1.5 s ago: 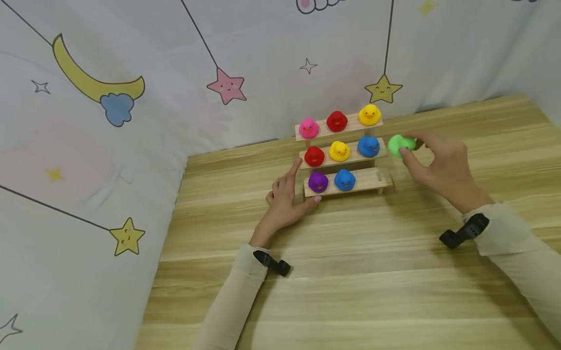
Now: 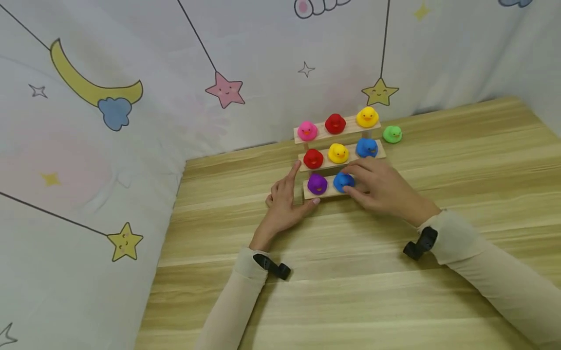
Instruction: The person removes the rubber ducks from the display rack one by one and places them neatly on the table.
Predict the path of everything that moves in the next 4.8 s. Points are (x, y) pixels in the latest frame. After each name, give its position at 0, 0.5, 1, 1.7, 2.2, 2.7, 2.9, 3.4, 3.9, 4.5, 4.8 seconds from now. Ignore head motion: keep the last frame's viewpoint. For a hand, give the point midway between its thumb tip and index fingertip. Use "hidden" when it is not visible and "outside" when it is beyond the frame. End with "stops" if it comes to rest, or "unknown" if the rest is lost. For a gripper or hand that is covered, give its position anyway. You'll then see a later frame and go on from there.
blue rubber duck: (344, 182) (379, 128) (416, 124) (416, 126) stops
purple rubber duck: (317, 184) (317, 184) (317, 184) (317, 184) (316, 185) (326, 169) (353, 140) (404, 122) (414, 121) (424, 113) (430, 113)
right hand: (339, 181) (374, 130) (410, 122) (380, 129) (311, 186) (322, 169) (349, 142) (397, 122) (410, 119) (420, 110) (425, 109)

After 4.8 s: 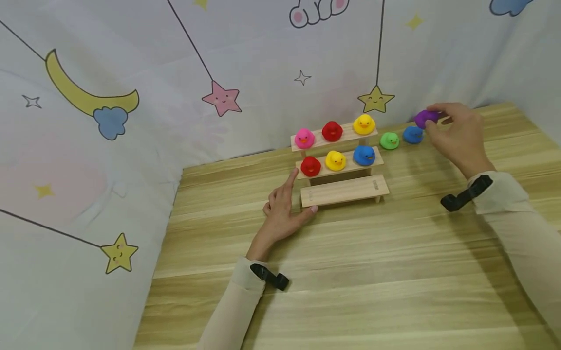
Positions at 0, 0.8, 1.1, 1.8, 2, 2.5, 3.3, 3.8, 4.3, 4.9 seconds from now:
purple rubber duck: (426, 120) (434, 120) (437, 121) (437, 128) stops
right hand: (421, 115) (428, 117) (431, 118) (430, 127) (431, 127) (429, 118) (375, 141) (360, 153) (357, 155) (363, 150)

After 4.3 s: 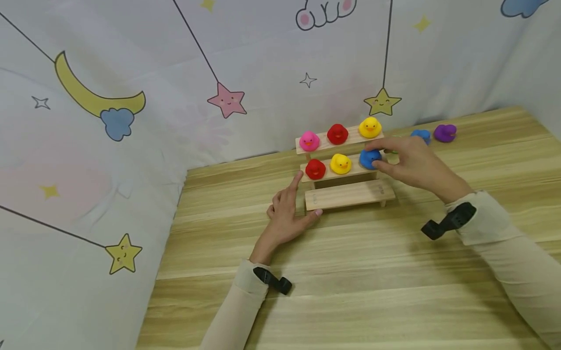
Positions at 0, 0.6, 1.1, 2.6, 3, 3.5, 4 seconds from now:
blue rubber duck: (371, 159) (377, 152) (383, 149) (413, 144) (418, 141) (423, 140) (435, 142)
right hand: (362, 158) (369, 153) (377, 149) (404, 142) (409, 139) (415, 138) (426, 138)

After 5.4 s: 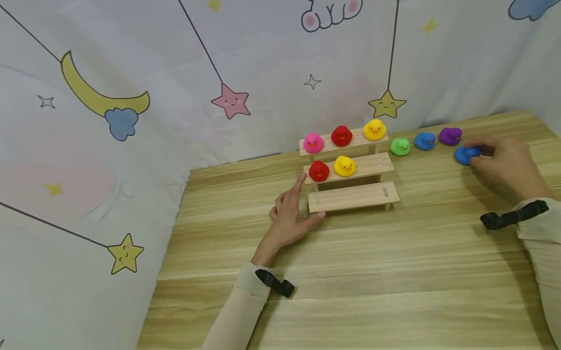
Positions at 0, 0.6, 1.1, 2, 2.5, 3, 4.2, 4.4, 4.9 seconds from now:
yellow rubber duck: (345, 166) (345, 166) (345, 166) (345, 166) (345, 166) (349, 164) (373, 143) (377, 141) (388, 140)
right hand: (458, 151) (449, 133) (406, 143) (344, 161) (340, 165) (344, 163) (367, 141) (373, 139) (384, 138)

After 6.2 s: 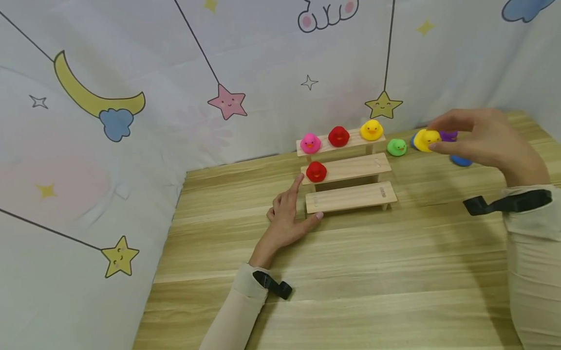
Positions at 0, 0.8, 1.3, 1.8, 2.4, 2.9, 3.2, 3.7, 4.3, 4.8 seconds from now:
yellow rubber duck: (427, 140) (439, 145) (432, 155) stops
right hand: (419, 138) (430, 141) (427, 155) (426, 160) (419, 142) (381, 142) (351, 157) (318, 169) (311, 173) (315, 170)

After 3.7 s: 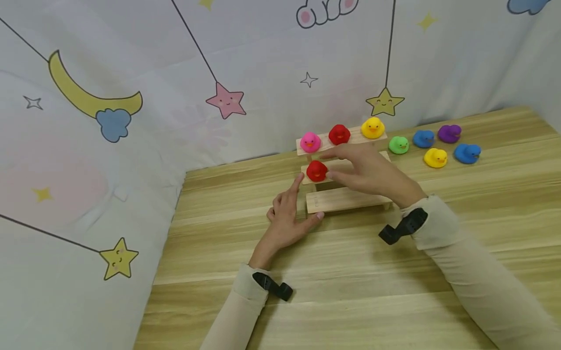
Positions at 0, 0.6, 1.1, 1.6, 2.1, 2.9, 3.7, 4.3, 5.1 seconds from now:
red rubber duck: (316, 171) (318, 171) (322, 168) (331, 161) (348, 152) (376, 140) (408, 133) (411, 151) (409, 164)
right hand: (318, 168) (311, 172) (316, 169) (327, 163) (344, 156) (372, 142) (401, 135) (402, 152) (402, 161)

